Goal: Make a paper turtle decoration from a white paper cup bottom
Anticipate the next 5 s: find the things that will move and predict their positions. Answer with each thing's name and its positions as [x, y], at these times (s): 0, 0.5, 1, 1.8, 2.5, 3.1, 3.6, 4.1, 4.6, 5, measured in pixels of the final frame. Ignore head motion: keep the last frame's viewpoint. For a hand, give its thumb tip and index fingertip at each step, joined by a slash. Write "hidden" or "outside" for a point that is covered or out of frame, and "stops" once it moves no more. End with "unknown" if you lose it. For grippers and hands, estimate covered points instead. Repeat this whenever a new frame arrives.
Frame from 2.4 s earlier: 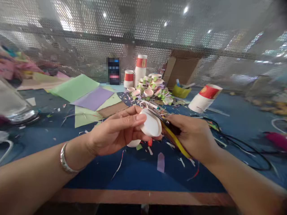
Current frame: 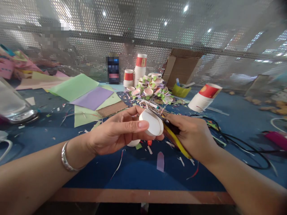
left hand: [149, 124]/[151, 119] [145, 117]/[153, 118] [145, 113]/[156, 116] [148, 124]/[152, 119] [148, 121]/[150, 120] [147, 123]/[153, 119] [145, 120]/[151, 119] [148, 123]/[153, 118] [150, 129]/[151, 120] [149, 128]/[154, 120]
right hand: [162, 125]/[165, 129] [163, 126]/[168, 130] [160, 127]/[168, 132] [160, 126]/[168, 131] [160, 127]/[169, 131] [161, 127]/[170, 133] [161, 127]/[169, 133] [161, 126]/[172, 134] [159, 127]/[165, 129] [162, 127]/[170, 134]

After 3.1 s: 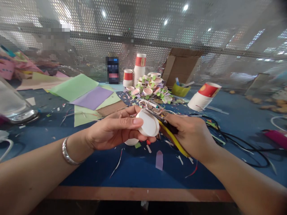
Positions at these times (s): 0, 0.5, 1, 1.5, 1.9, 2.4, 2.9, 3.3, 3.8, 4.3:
left hand: [144, 121]/[151, 118] [142, 118]/[149, 118] [145, 122]/[151, 116] [148, 127]/[149, 118] [147, 127]/[151, 118] [147, 125]/[149, 120] [144, 120]/[150, 120] [145, 122]/[152, 121] [145, 122]/[150, 123] [143, 118]/[147, 126]
right hand: [159, 126]/[168, 132] [159, 126]/[167, 132] [159, 125]/[171, 133] [158, 125]/[164, 128] [161, 126]/[169, 133] [160, 127]/[168, 132] [159, 126]/[167, 132] [160, 127]/[170, 134] stops

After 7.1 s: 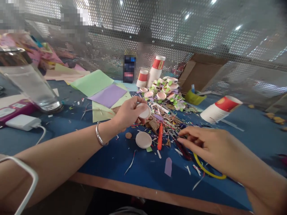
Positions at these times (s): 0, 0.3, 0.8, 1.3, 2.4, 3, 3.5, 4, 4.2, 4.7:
white paper cup bottom: [143, 111] [143, 108] [146, 113] [151, 120] [156, 120] [156, 121] [147, 111] [148, 111] [150, 114] [152, 118]
white paper cup bottom: [143, 140] [143, 140] [147, 144] [157, 128] [157, 125] [156, 125] [147, 113] [148, 112] [150, 115] [153, 119]
small dark red thread snips: [183, 150] [183, 150] [183, 150] [183, 150] [183, 150] [183, 150] [183, 150] [191, 154] [188, 144] [188, 127]
left hand: [146, 106]/[146, 105] [146, 108]/[146, 103] [148, 112]/[150, 106] [155, 115]/[159, 116] [154, 130]/[161, 119] [157, 127]/[160, 123] [149, 109]/[147, 103] [152, 111]/[150, 105] [153, 113]/[150, 108] [156, 124]/[156, 118]
right hand: [180, 139]/[178, 137] [152, 139]/[153, 139] [154, 137]/[150, 138] [165, 124]/[162, 123] [168, 124]/[166, 123] [165, 127]/[165, 123] [178, 128]/[181, 132] [182, 142]/[189, 148] [183, 136]/[190, 143] [183, 122]/[186, 123]

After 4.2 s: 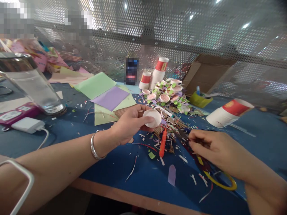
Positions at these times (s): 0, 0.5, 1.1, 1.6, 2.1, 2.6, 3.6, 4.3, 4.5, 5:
white paper cup bottom: [152, 118] [154, 123] [156, 128] [159, 132] [161, 132] [156, 121] [156, 120] [158, 124] stops
white paper cup bottom: [152, 119] [155, 124] [156, 130] [160, 134] [164, 134] [157, 122] [158, 121] [160, 125] stops
small dark red thread snips: [194, 152] [193, 133] [173, 125] [180, 126] [186, 130] [174, 133] [170, 137] stops
left hand: [156, 118]/[152, 112] [159, 129]/[159, 123] [160, 135]/[153, 139] [175, 138]/[170, 140] [170, 147]/[175, 125] [162, 133]/[166, 113] [159, 132]/[168, 110] [158, 134]/[172, 113] [159, 135]/[172, 114] [161, 136]/[169, 116]
right hand: [187, 143]/[196, 151] [188, 128]/[191, 129] [161, 133]/[163, 127] [168, 128]/[165, 125] [176, 130]/[174, 133] [178, 132]/[181, 147] [168, 137]/[170, 149] [166, 138]/[172, 154] stops

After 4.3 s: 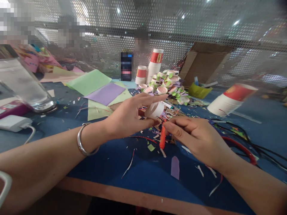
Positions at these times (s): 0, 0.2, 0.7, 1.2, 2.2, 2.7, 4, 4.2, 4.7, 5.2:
white paper cup bottom: [155, 110] [155, 111] [153, 109] [155, 112] [157, 114] [157, 113] [155, 122] [156, 130] [156, 138] [156, 139]
white paper cup bottom: [156, 110] [156, 112] [155, 110] [157, 112] [159, 114] [158, 114] [156, 122] [157, 131] [156, 139] [157, 140]
small dark red thread snips: [166, 121] [168, 121] [168, 119] [171, 118] [172, 120] [172, 119] [188, 124] [185, 125] [179, 125] [177, 125]
left hand: [155, 122]/[169, 97] [156, 122]/[169, 97] [159, 122]/[166, 101] [157, 123]/[169, 103] [152, 123]/[176, 109] [153, 124]/[171, 106] [161, 126]/[163, 125] [163, 134]/[163, 133] [166, 144]/[165, 144] [170, 144]/[166, 147]
right hand: [164, 124]/[172, 142] [164, 124]/[173, 142] [166, 124]/[173, 141] [169, 120]/[182, 139] [168, 125]/[180, 144] [168, 123]/[177, 142] [166, 126]/[173, 125] [165, 127]/[168, 126] [162, 133]/[168, 135] [162, 134]/[167, 136]

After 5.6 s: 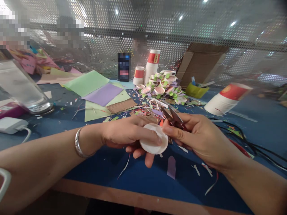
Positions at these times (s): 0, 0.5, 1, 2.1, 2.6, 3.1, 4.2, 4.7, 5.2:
white paper cup bottom: [153, 137] [154, 136] [155, 131] [146, 116] [145, 120] [146, 122] [153, 127] stops
white paper cup bottom: [154, 139] [155, 137] [156, 132] [146, 118] [146, 121] [146, 123] [153, 128] stops
small dark red thread snips: [175, 120] [176, 119] [175, 115] [172, 124] [171, 127] [174, 125] [179, 124] [181, 124] [179, 125]
left hand: [167, 142]/[162, 152] [167, 139]/[159, 153] [175, 128]/[165, 139] [150, 122]/[149, 123] [147, 125]/[145, 129] [158, 125]/[154, 130] [170, 128]/[161, 136] [156, 113]/[162, 127] [157, 114]/[162, 130]
right hand: [161, 131]/[165, 135] [161, 127]/[167, 134] [165, 121]/[166, 130] [160, 125]/[163, 133] [159, 128]/[166, 139] [162, 127]/[166, 137] [166, 126]/[167, 132] [168, 125]/[170, 130] [167, 127]/[167, 130]

